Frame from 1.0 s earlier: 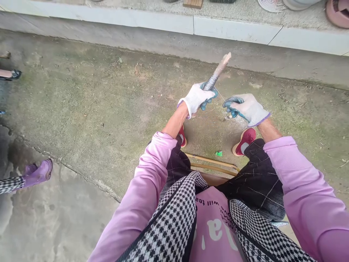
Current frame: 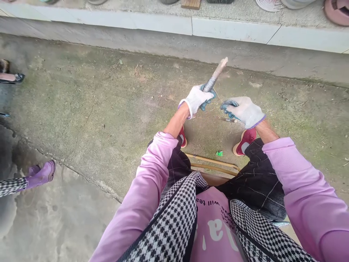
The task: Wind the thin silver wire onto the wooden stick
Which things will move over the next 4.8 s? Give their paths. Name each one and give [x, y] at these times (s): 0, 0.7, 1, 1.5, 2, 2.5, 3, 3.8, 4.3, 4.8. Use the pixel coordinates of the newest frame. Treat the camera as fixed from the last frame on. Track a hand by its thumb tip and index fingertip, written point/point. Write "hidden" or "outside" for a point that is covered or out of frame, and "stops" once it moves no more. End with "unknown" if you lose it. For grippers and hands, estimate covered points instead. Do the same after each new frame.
thick wooden stick with wire coil: [210, 83] [208, 79] [205, 73] [205, 72] [208, 75] [206, 86] [224, 103] [209, 99] [202, 97] [225, 96]
thin silver wire strand: [219, 97] [224, 85] [226, 85] [220, 94] [221, 98] hidden hidden hidden hidden hidden
slender wire supply stick: [231, 120] [224, 121] [226, 117] [214, 118] [217, 125] [219, 128] [218, 128] [217, 128] [222, 123] [228, 119]
left hand: [215, 98]/[215, 94] [214, 94]/[213, 87] [214, 86]/[216, 79] [219, 86]/[217, 81] [217, 88]/[219, 86] [203, 98]/[204, 94] [217, 115]/[222, 113] unknown
right hand: [222, 109]/[222, 111] [228, 101]/[230, 101] [229, 97]/[231, 100] [221, 97]/[220, 104] [217, 102]/[219, 107] [223, 110]/[220, 112] unknown

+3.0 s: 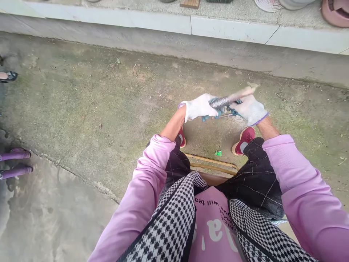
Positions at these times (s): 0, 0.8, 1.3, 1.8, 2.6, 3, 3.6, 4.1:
thick wooden stick with wire coil: [222, 103] [208, 99] [200, 97] [223, 95] [216, 100] [213, 102] hidden hidden
slender wire supply stick: [217, 128] [215, 128] [221, 123] [226, 119] [226, 119] [225, 120] [225, 118] hidden

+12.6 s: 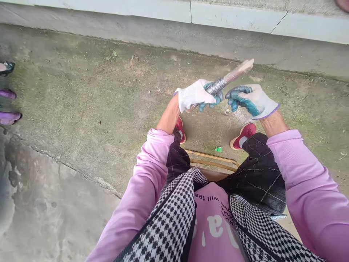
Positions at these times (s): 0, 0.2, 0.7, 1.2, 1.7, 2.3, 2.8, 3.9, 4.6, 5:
thick wooden stick with wire coil: [219, 85] [217, 77] [214, 71] [211, 64] [196, 113] [203, 104] [218, 84] [216, 106] [205, 86] [218, 121]
thin silver wire strand: hidden hidden [226, 81] hidden hidden hidden hidden hidden [219, 93] hidden
slender wire supply stick: [227, 111] [219, 113] [227, 115] [219, 115] [222, 127] [225, 141] [219, 131] [215, 124] [224, 128] [225, 125]
left hand: [216, 101]/[219, 98] [217, 97]/[219, 93] [217, 90]/[220, 86] [221, 86]/[220, 77] [211, 126]/[207, 120] [216, 116]/[215, 110] [230, 96]/[226, 91] [211, 114]/[214, 112] [216, 99]/[215, 93] [208, 121]/[211, 122]
right hand: [227, 96]/[229, 97] [226, 93]/[228, 96] [224, 95]/[227, 95] [218, 98]/[222, 100] [211, 132]/[214, 128] [215, 121]/[221, 124] [226, 105]/[226, 111] [226, 115]/[223, 119] [225, 109]/[223, 112] [235, 110]/[233, 115]

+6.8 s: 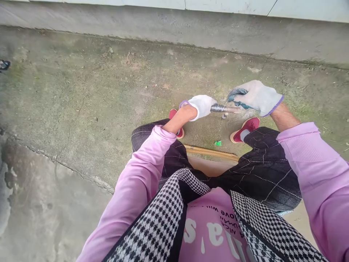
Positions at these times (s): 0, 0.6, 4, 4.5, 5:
thick wooden stick with wire coil: [217, 108] [211, 78] hidden hidden [210, 94]
slender wire supply stick: [225, 116] [220, 111] hidden [232, 111] [221, 115]
left hand: [208, 109]/[211, 111] [205, 91]/[210, 89] unknown
right hand: [231, 100]/[230, 104] [219, 105]/[219, 107] [229, 101]/[228, 103] [221, 97]/[222, 97] [232, 92]/[236, 93]

